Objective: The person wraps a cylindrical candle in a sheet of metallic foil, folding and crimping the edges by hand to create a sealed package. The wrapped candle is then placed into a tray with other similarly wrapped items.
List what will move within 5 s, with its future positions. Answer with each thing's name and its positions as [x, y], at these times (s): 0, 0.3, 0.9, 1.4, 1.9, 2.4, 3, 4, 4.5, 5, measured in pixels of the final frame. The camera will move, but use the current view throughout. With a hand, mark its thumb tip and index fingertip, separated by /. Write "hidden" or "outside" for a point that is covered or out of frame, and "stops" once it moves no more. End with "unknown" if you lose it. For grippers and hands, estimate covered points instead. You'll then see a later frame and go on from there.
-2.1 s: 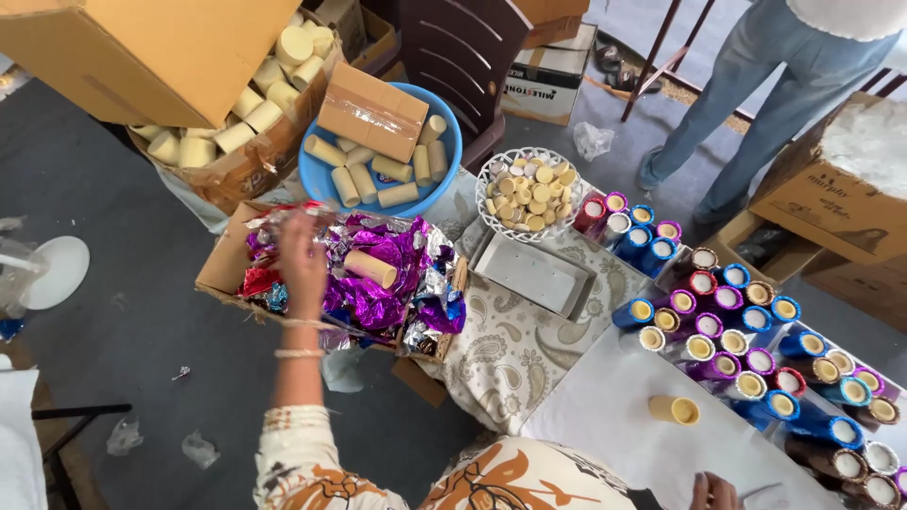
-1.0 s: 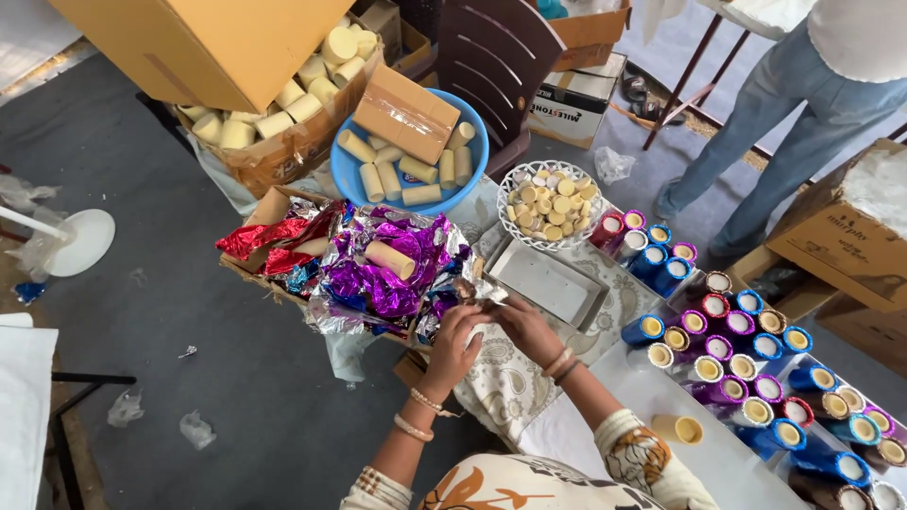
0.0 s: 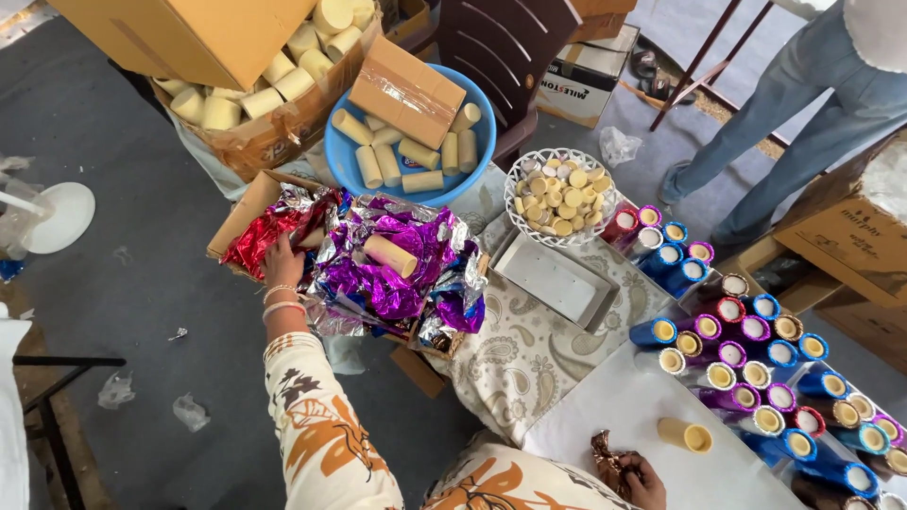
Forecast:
bronze foil sheet: [611, 465] [609, 466] [614, 473] [610, 472] [609, 469] [600, 455] [628, 414] [690, 447] [688, 450] [695, 435]
red foil sheet: [255, 242] [253, 243] [250, 249] [260, 249] [258, 244] [307, 211] stops
left hand: [303, 249]/[288, 231] [300, 243]/[287, 240] [306, 254]/[281, 236] [312, 236]/[296, 239] [310, 231]/[289, 233] [276, 222]/[269, 225] [607, 397]/[609, 358] [669, 418]/[666, 407] [661, 406]/[649, 410] [665, 411]/[660, 393]
right hand: [627, 469]/[620, 456] [628, 476]/[624, 462] [634, 478]/[628, 470] [634, 484]/[626, 472] [634, 477]/[625, 467] [622, 458]/[617, 452] [638, 427]/[664, 413] [719, 481]/[748, 473] [757, 494]/[736, 479] [712, 476]/[709, 473]

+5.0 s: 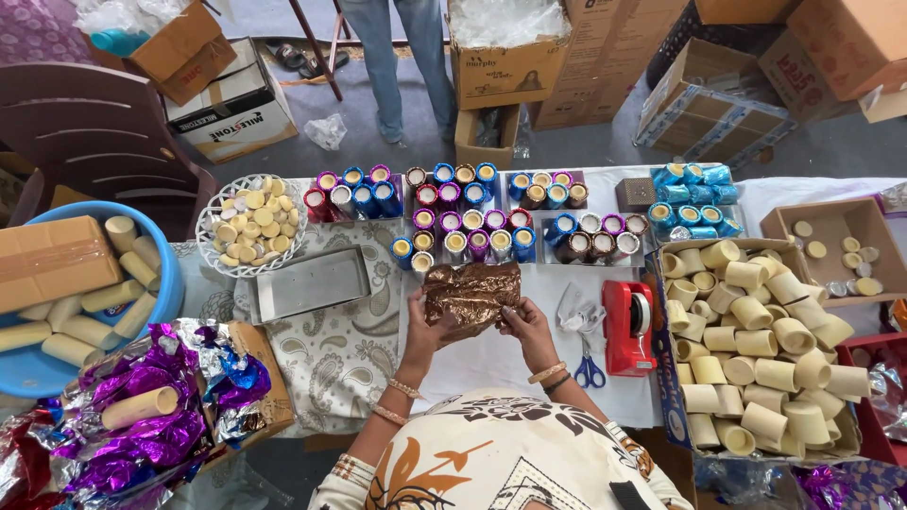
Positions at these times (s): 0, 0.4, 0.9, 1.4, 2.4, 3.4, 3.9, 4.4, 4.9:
bronze foil sheet: [472, 296] [477, 305] [482, 316] [477, 339] [487, 327] [497, 342] [497, 344] stops
left hand: [436, 303]/[428, 293] [450, 320]/[431, 293] [450, 330]/[432, 295] [463, 311]/[462, 302] [448, 309]/[450, 317] [496, 300]/[487, 301] [497, 327]/[493, 313] [492, 330]/[492, 321] [485, 307]/[483, 307]
right hand: [506, 309]/[505, 308] [514, 310]/[515, 308] [522, 310]/[521, 309] [514, 321]/[513, 320] [531, 300]/[529, 303] [521, 297]/[522, 297] [516, 306]/[517, 307] [521, 303]/[527, 302] [516, 303]/[517, 298]

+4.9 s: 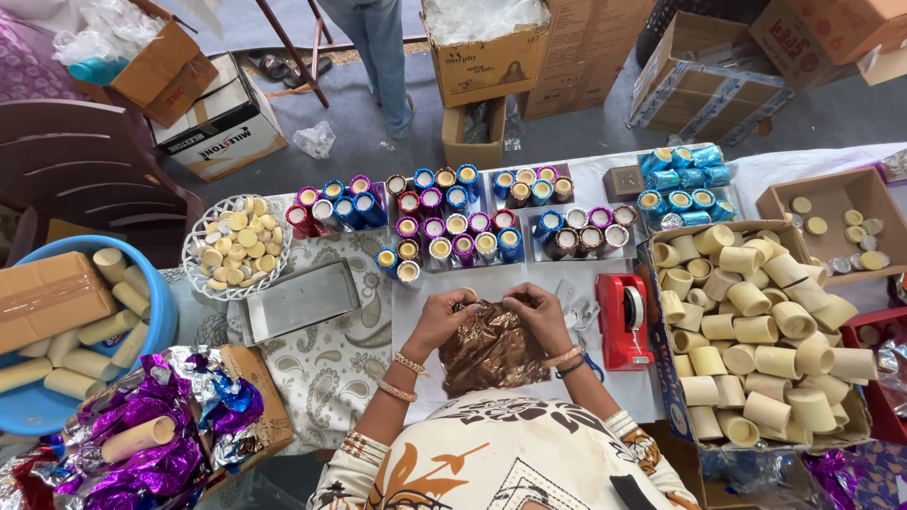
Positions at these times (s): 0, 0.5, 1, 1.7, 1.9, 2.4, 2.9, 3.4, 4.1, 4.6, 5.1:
bronze foil sheet: [490, 350] [489, 323] [484, 300] [473, 283] [466, 296] [485, 316] [495, 322] [492, 326] [490, 332] [484, 336] [490, 344]
cream cylindrical candle: [466, 295] [466, 295] [466, 295] [466, 295] [466, 295] [466, 295] [466, 295] [466, 295] [466, 295] [466, 295] [537, 295]
left hand: [477, 307]/[475, 307] [465, 296]/[464, 294] [449, 279]/[448, 277] [427, 278]/[425, 276] [425, 294]/[423, 292] [469, 352]/[486, 345] [469, 352]/[493, 332] [466, 354]/[492, 334] [461, 363]/[465, 325] [463, 371]/[474, 349] [465, 363]/[465, 356]
right hand: [507, 301]/[508, 296] [534, 283]/[523, 277] [532, 295]/[531, 282] [489, 330]/[493, 307] [491, 334]/[497, 313] [506, 347]/[512, 325] [502, 353]/[502, 344] [511, 362]/[501, 352] [509, 392]/[503, 365] [471, 312]/[479, 283] [540, 290]/[551, 271]

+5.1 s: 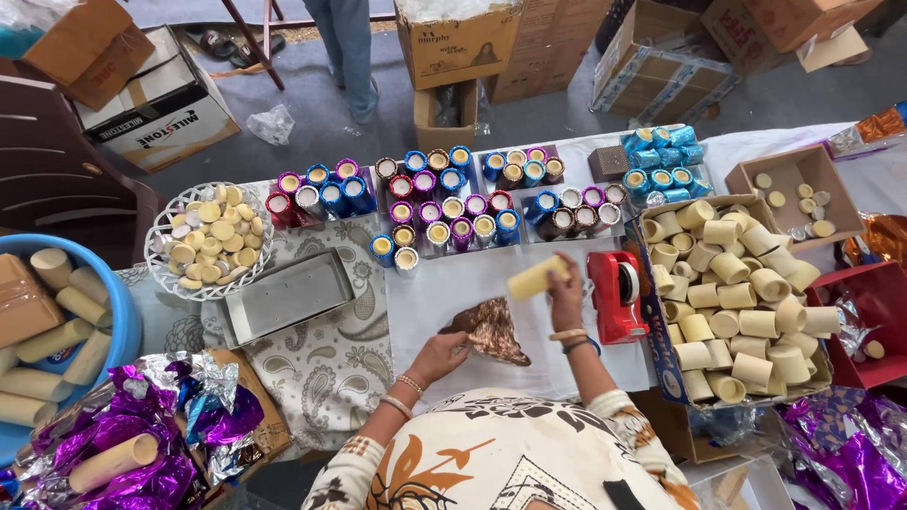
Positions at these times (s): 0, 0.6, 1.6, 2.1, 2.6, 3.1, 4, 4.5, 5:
bronze foil sheet: [489, 330] [476, 300] [461, 292] [460, 290] [462, 287] [462, 282] [470, 281] stops
cream cylindrical candle: [537, 278] [548, 302] [469, 302] [468, 298] [470, 298] [472, 298] [478, 297] stops
left hand: [466, 351]/[465, 344] [442, 283]/[441, 278] [456, 348]/[468, 341] [471, 358]/[477, 343] [455, 345]/[473, 335] [468, 319]/[467, 314] [471, 288]/[466, 282] stops
right hand: [541, 273]/[550, 253] [562, 285]/[550, 281] [482, 315]/[473, 292] [483, 311]/[477, 290] [489, 310]/[477, 292] [491, 310]/[481, 294] [497, 299]/[488, 286] [504, 303]/[509, 288] [522, 306]/[517, 293]

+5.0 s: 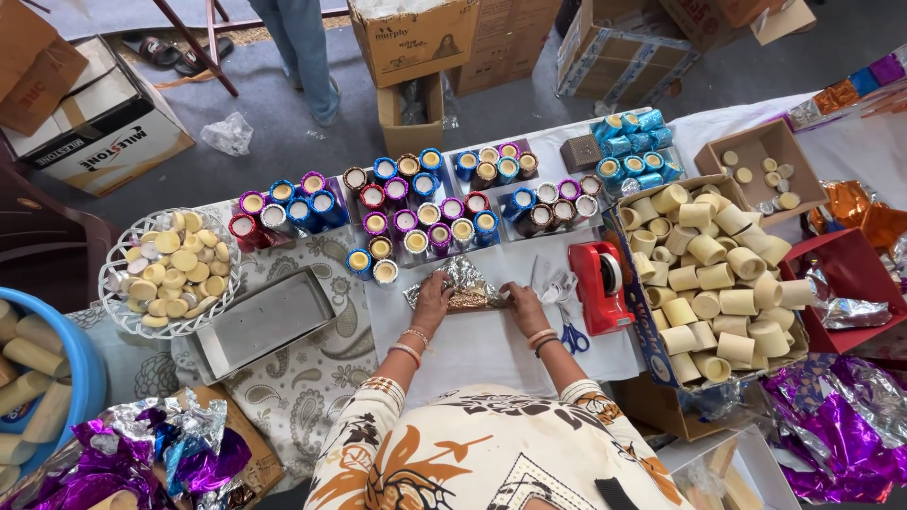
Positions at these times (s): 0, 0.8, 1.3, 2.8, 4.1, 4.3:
cream cylindrical candle: [466, 299] [452, 303] [443, 306] [464, 303] stops
left hand: [451, 288]/[447, 277] [445, 287]/[440, 276] [432, 327]/[423, 310] [446, 313]/[460, 303] stops
right hand: [506, 302]/[500, 290] [457, 310]/[452, 291] [457, 314]/[447, 292] [482, 305]/[479, 287] [614, 318]/[618, 315] [613, 323]/[617, 318]

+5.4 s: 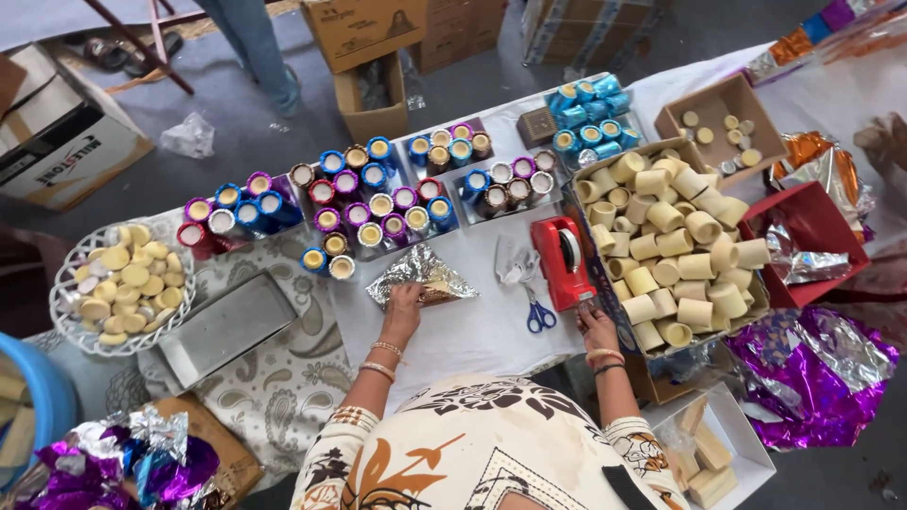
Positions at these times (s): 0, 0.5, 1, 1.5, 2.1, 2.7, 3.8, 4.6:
left hand: [416, 304]/[422, 291] [421, 304]/[417, 277] [422, 306]/[416, 278] [423, 306]/[415, 275] [422, 308]/[418, 281] [419, 304]/[421, 287] [408, 297]/[407, 272] [401, 303]/[404, 298]
right hand: [582, 309]/[579, 309] [480, 294]/[481, 293] [422, 285]/[423, 280] [420, 288]/[420, 280] [430, 290]/[435, 283] [427, 265]/[434, 245] [438, 298]/[427, 291] [440, 297]/[435, 289]

